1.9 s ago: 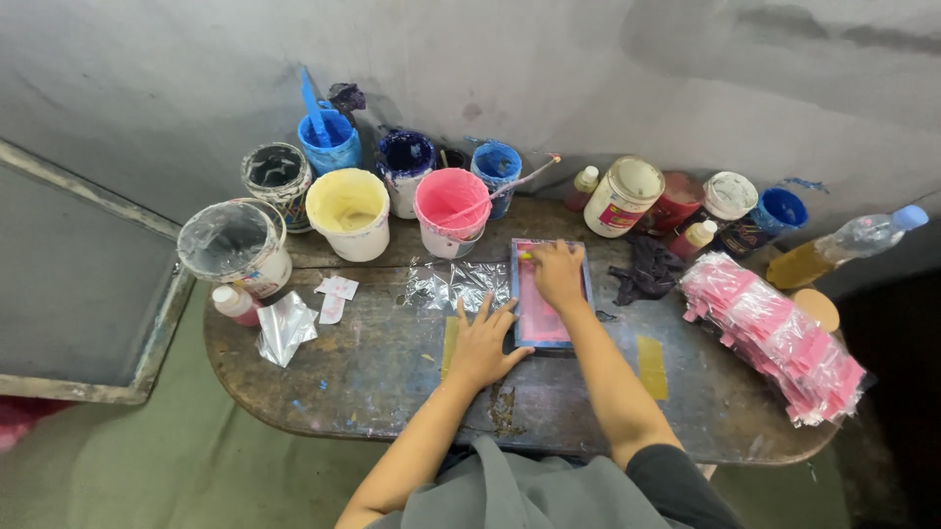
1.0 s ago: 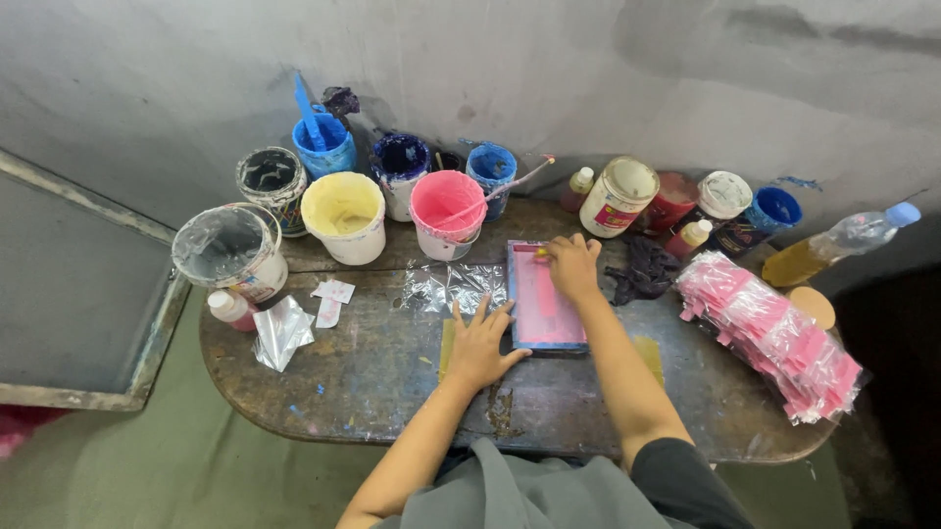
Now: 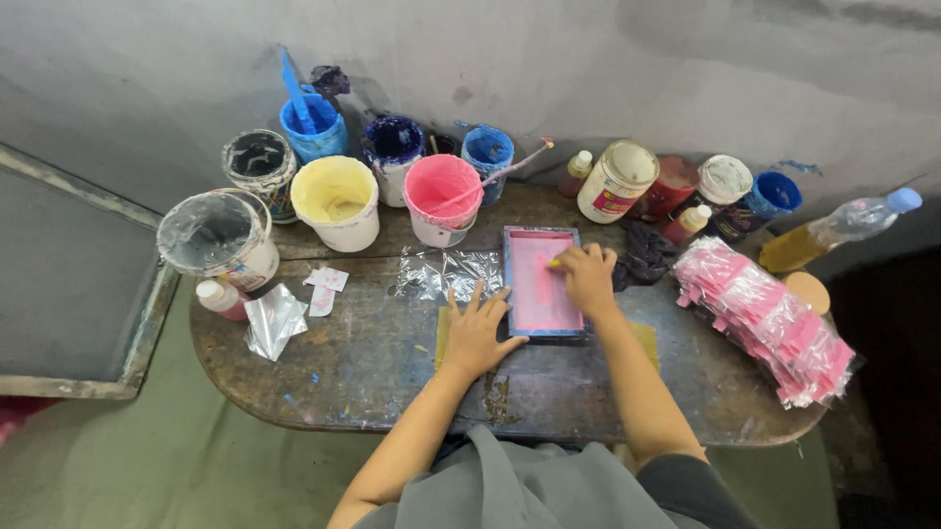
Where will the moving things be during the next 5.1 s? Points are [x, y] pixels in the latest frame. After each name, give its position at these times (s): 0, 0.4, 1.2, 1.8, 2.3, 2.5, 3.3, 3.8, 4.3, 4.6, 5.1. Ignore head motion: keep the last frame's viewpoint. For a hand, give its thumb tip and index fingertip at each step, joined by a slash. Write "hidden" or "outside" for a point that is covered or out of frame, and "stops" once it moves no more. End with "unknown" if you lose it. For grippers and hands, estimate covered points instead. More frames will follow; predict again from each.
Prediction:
blue screen-printing frame with pink mesh: [544, 282] [544, 282] [542, 282] [548, 275] [551, 273] [566, 268] [610, 285] [535, 285] [517, 281] [527, 281] [533, 284]
small yellow squeegee: [556, 263] [562, 326] [563, 327] [571, 325] [575, 325] [587, 324] [624, 344] [554, 338] [532, 333] [543, 329] [550, 333]
clear plastic sheet: [462, 272] [462, 272] [462, 272] [462, 272] [462, 272] [462, 272] [499, 281] [480, 278] stops
left hand: [527, 341]/[507, 311] [531, 341]/[510, 310] [498, 317]/[498, 293] [497, 317]/[500, 295] [496, 318]/[499, 296] [496, 318]/[499, 296] [555, 319]/[554, 301] [509, 321]/[493, 301] [484, 316]/[472, 289] [493, 315]/[483, 289] [503, 315]/[492, 289]
right hand: [567, 267]/[555, 264] [573, 330]/[563, 325] [584, 286]/[586, 284] [583, 290]/[586, 285] [584, 289]/[586, 284] [597, 288]/[599, 283] [648, 311]/[654, 306] [573, 299]/[578, 292] [591, 289]/[585, 278] [589, 293]/[582, 284] [589, 297]/[583, 286]

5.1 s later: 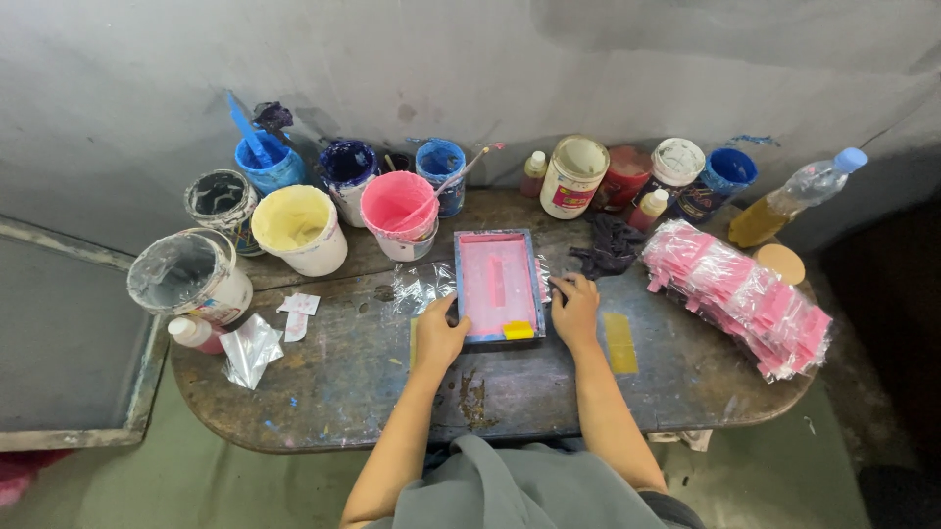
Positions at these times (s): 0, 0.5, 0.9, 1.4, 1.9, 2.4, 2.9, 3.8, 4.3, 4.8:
small yellow squeegee: [518, 331] [511, 326] [518, 326] [518, 326] [518, 325] [518, 325] [518, 325] [492, 257] [506, 286] [498, 252]
left hand: [465, 318]/[453, 294] [457, 315]/[446, 294] [465, 317]/[452, 294] [466, 317]/[453, 295] [431, 292]/[424, 280] [425, 293]/[419, 279] [433, 295]/[426, 277] [469, 330]/[450, 286] [468, 332]/[449, 286] [472, 342]/[451, 291]
right hand: [556, 291]/[549, 281] [554, 290]/[548, 280] [554, 291]/[549, 281] [554, 292]/[548, 281] [558, 289]/[546, 277] [556, 289]/[546, 276] [555, 290]/[551, 273] [492, 260]/[487, 256] [512, 292]/[508, 286] [504, 255]/[499, 252]

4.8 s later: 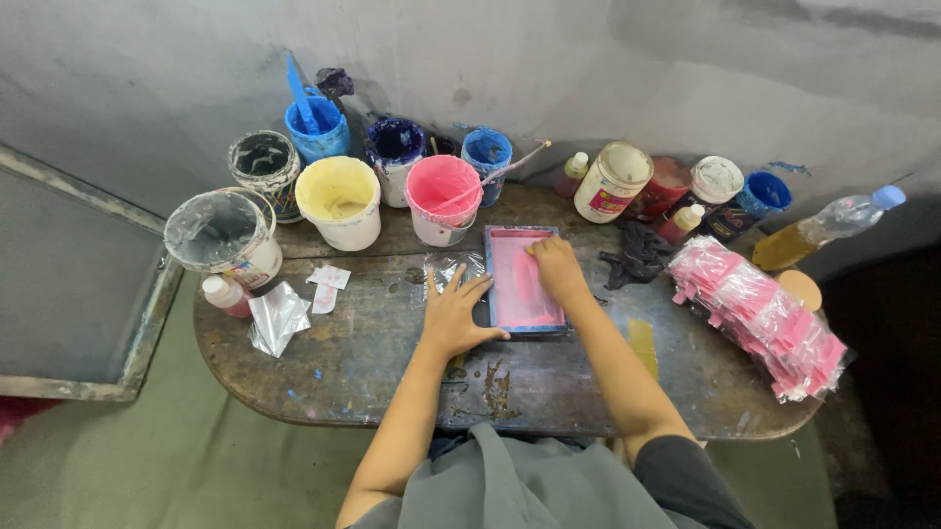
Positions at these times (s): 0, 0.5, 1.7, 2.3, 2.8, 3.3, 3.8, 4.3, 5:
small yellow squeegee: [529, 250] [533, 315] [536, 259] [533, 309] [518, 240] [527, 318] [502, 241] [517, 290] [531, 325]
right hand: [539, 253]/[533, 250] [539, 321]/[536, 317] [543, 263]/[538, 259] [549, 313]/[533, 307] [526, 240]/[515, 238] [539, 317]/[526, 314] [509, 245]/[501, 243] [525, 292]/[516, 292] [545, 327]/[532, 323]

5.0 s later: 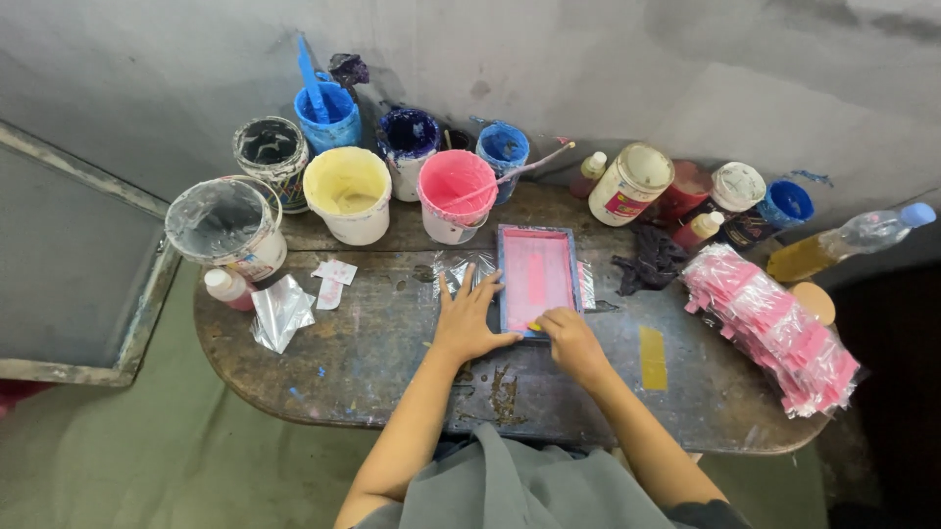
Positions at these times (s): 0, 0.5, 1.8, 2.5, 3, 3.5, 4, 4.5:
small yellow squeegee: [535, 325] [543, 243] [551, 312] [522, 309] [541, 274] [535, 302] [547, 246] [544, 300]
right hand: [550, 328]/[536, 324] [554, 246]/[541, 240] [562, 322]/[553, 314] [526, 312]/[524, 308] [544, 276]/[545, 270] [540, 311]/[533, 303] [549, 249]/[544, 245] [553, 300]/[544, 300]

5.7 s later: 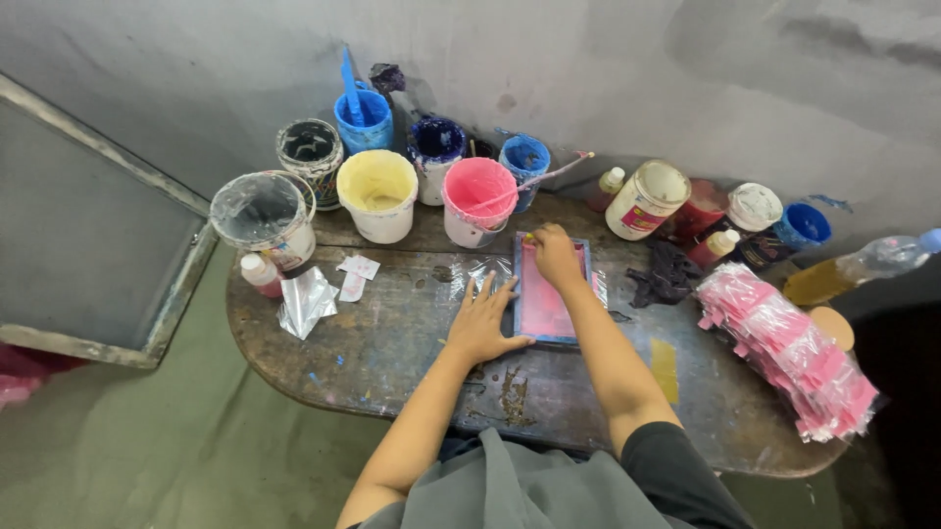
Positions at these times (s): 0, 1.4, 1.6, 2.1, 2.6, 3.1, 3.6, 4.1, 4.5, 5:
small yellow squeegee: [529, 238] [547, 319] [553, 323] [562, 276] [567, 296] [570, 290] [563, 289] [552, 314] [570, 265] [560, 306]
right hand: [533, 238]/[528, 239] [562, 324]/[546, 321] [565, 328]/[552, 325] [572, 277]/[559, 276] [576, 298]/[567, 298] [580, 292]/[568, 291] [572, 292]/[560, 291] [563, 317]/[548, 314] [580, 270]/[570, 270] [573, 308]/[557, 306]

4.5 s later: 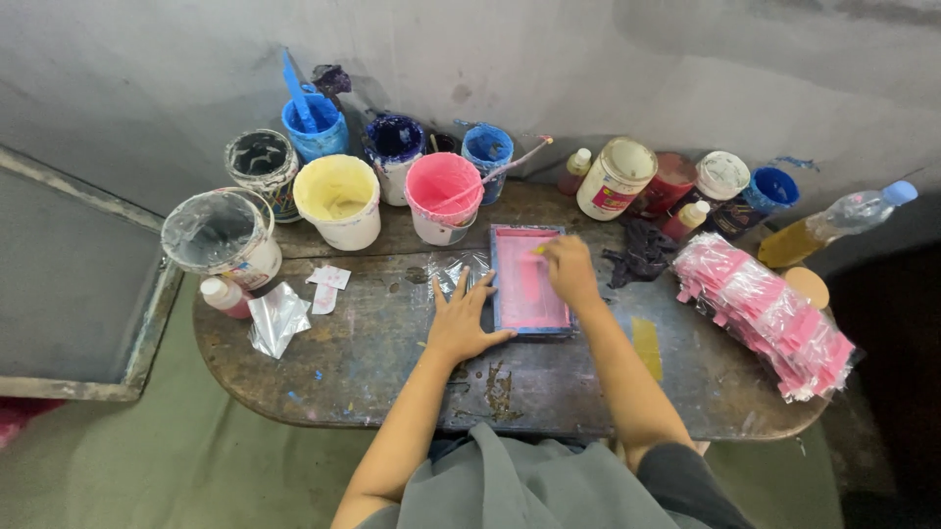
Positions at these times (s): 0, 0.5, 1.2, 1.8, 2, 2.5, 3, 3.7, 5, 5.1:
small yellow squeegee: [540, 250] [534, 291] [519, 235] [520, 288] [508, 236] [510, 319] [521, 239] [537, 247] [546, 277] [550, 299]
right hand: [550, 253]/[540, 254] [548, 292]/[531, 291] [526, 238]/[516, 236] [526, 293]/[517, 294] [513, 239]/[507, 239] [525, 320]/[508, 318] [527, 242]/[516, 236] [546, 250]/[537, 247] [560, 280]/[546, 279] [562, 302]/[547, 300]

